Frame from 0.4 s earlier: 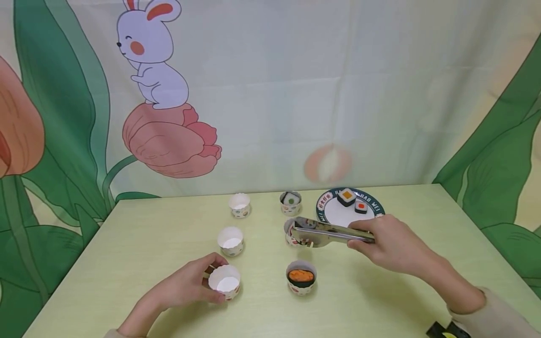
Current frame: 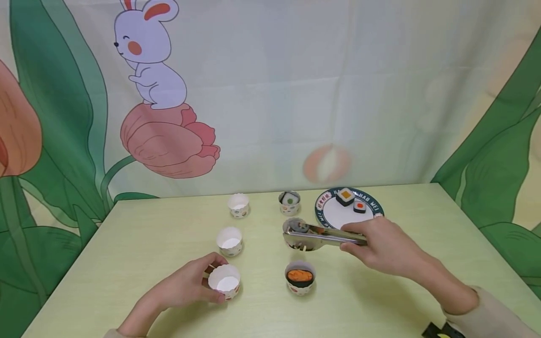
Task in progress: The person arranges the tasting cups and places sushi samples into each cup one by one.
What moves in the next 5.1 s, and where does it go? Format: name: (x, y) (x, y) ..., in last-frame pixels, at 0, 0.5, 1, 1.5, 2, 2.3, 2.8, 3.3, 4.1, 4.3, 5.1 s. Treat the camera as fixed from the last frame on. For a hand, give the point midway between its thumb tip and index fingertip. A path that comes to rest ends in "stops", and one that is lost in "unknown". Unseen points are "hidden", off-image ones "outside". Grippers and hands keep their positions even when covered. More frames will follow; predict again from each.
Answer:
metal tongs: (325, 237) (313, 242) (299, 250) (291, 255) (282, 261) (276, 265) (270, 266) (262, 268) (256, 269) stops
sushi roll with multicolored center: (298, 234) (286, 239) (273, 250) (266, 254) (256, 260) (251, 265) (246, 266) (237, 267) (233, 269) (233, 269) (225, 286)
right hand: (326, 235) (315, 239) (304, 247) (296, 248) (289, 251) (286, 257) (282, 260) (275, 260) (270, 261) stops

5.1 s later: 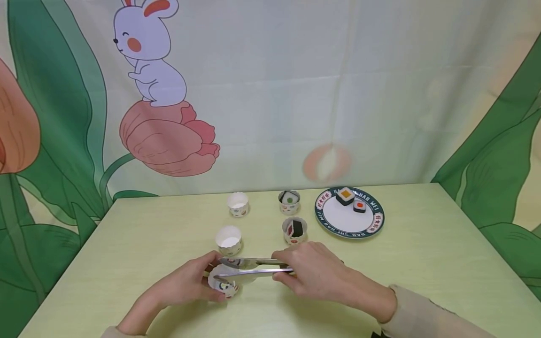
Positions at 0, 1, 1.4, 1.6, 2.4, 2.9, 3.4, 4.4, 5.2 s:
metal tongs: (255, 268) (270, 255) (279, 249) (286, 244) (297, 236) (304, 232) (310, 230) (333, 222) (344, 215)
left hand: (228, 268) (222, 269) (215, 264) (213, 257) (218, 240) (223, 236) (226, 234) (229, 230) (229, 230)
right hand: (270, 261) (279, 249) (285, 242) (291, 239) (301, 234) (306, 231) (311, 228) (329, 223) (341, 216)

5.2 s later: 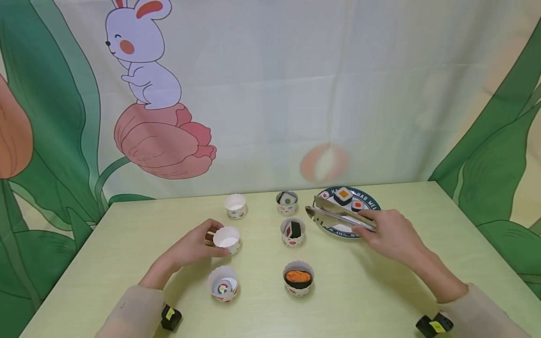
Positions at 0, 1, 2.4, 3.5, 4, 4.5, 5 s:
metal tongs: (342, 215) (358, 208) (372, 205) (371, 206) (371, 206) (374, 205) (374, 203)
right hand: (339, 216) (354, 212) (371, 210) stops

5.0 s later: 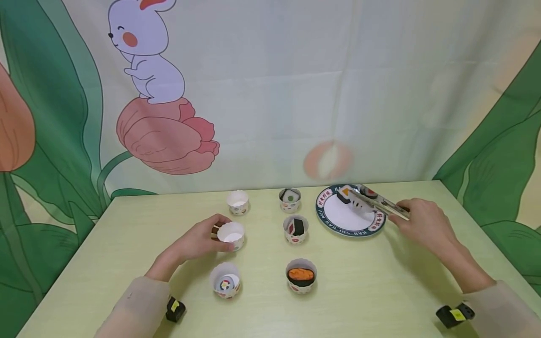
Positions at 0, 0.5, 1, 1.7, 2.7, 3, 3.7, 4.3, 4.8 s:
metal tongs: (378, 202) (371, 202) (359, 202) (337, 206) (309, 210) (300, 212) (280, 219) (269, 221) (262, 223)
square sushi with red center: (363, 196) (356, 196) (343, 196) (320, 199) (289, 202) (281, 207) (262, 214) (252, 218) (246, 220)
right hand: (373, 207) (366, 207) (354, 208) (336, 210) (311, 212) (303, 215) (287, 218) (278, 222) (271, 222)

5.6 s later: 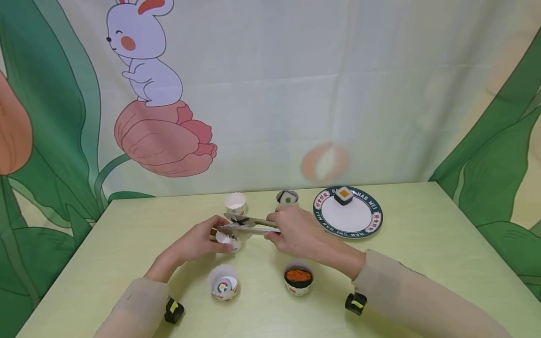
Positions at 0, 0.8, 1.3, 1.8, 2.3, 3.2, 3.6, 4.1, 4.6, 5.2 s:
metal tongs: (252, 225) (250, 226) (251, 225) (255, 225) (257, 224) (290, 210) (314, 201) (334, 199) (350, 197) (363, 197)
square sushi with red center: (237, 223) (235, 224) (229, 237) stops
right hand: (262, 226) (260, 224) (261, 224) (265, 225) (265, 222) (294, 214) (314, 208) (334, 207) (348, 205) (359, 205)

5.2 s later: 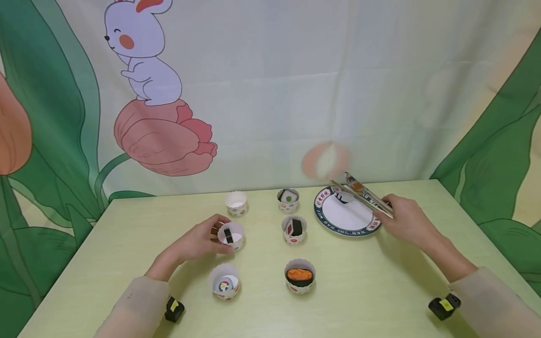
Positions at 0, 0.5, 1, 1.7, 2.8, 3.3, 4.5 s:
left hand: (231, 229) (228, 228) (221, 225) (219, 210) (225, 201) (229, 201) (235, 198)

